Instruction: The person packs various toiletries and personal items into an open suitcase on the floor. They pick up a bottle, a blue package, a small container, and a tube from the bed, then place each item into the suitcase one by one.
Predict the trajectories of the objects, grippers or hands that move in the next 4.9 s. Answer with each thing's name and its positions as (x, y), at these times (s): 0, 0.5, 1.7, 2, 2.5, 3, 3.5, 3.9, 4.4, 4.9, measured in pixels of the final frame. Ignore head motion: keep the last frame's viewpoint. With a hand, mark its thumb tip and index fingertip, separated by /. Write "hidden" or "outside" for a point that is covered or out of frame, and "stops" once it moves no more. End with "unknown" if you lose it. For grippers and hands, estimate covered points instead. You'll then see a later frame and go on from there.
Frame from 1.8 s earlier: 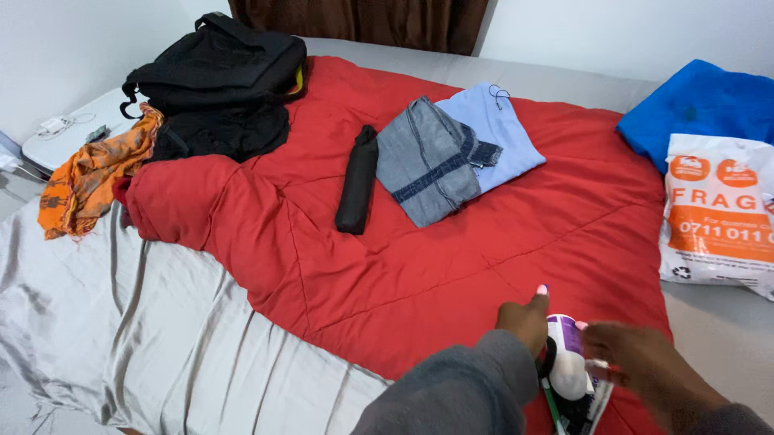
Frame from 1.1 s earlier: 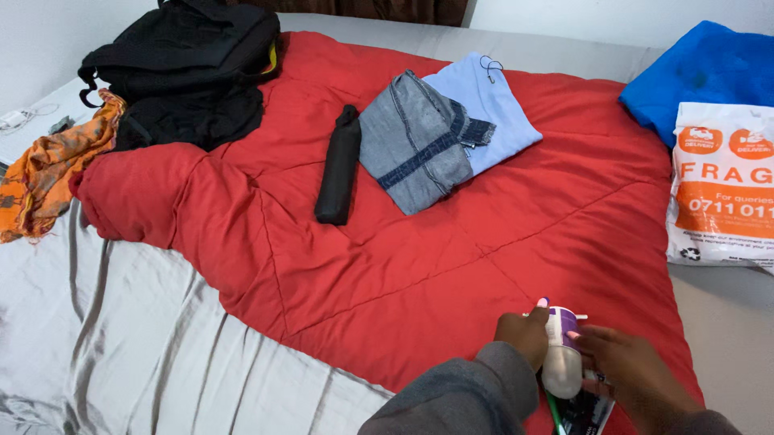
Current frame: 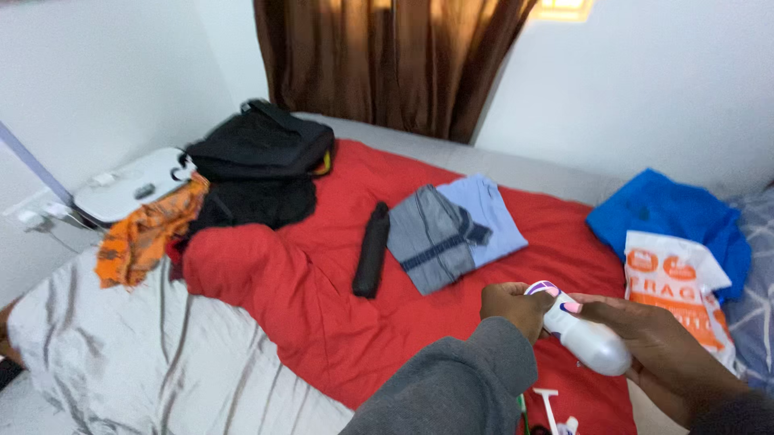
white and purple deodorant bottle: (578, 330) (634, 127) hidden hidden hidden hidden hidden hidden hidden hidden
left hand: (552, 294)/(533, 296) (597, 119)/(557, 138) unknown
right hand: (588, 314)/(564, 304) (685, 100)/(645, 121) unknown

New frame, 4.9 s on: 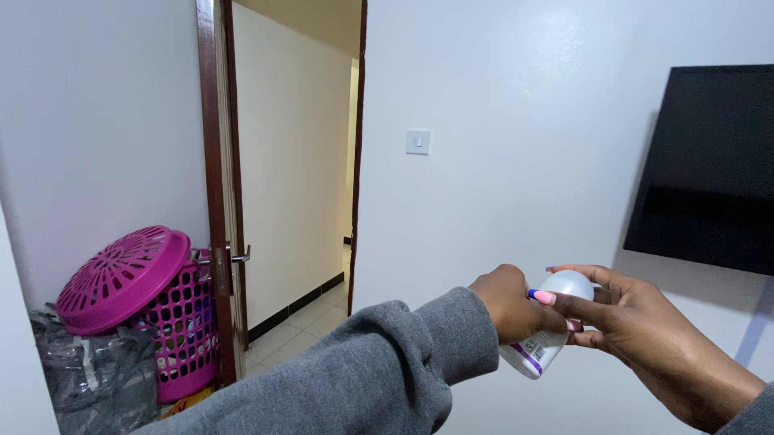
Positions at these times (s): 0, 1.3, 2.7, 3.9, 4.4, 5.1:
white and purple deodorant bottle: (548, 325) (378, 293) (347, 320) (343, 428) outside outside
left hand: (567, 331)/(523, 303) (381, 302)/(369, 307) (330, 329)/(324, 337) outside outside outside
right hand: (560, 295)/(568, 301) (373, 274)/(389, 276) (352, 303)/(351, 310) (348, 410)/(348, 413) outside outside

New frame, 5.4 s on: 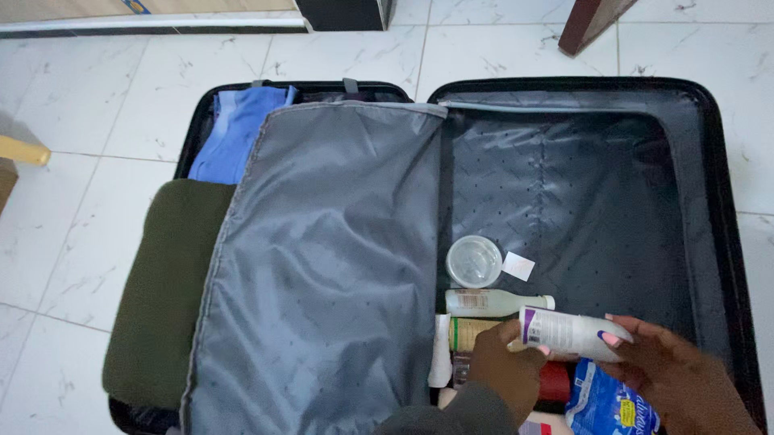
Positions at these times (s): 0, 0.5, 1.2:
white and purple deodorant bottle: (576, 335) (522, 342) (519, 334)
left hand: (546, 349)/(549, 337) (508, 372)/(504, 355) (511, 361)/(497, 340)
right hand: (616, 376)/(605, 335) (562, 367)/(561, 332) (550, 345)/(562, 339)

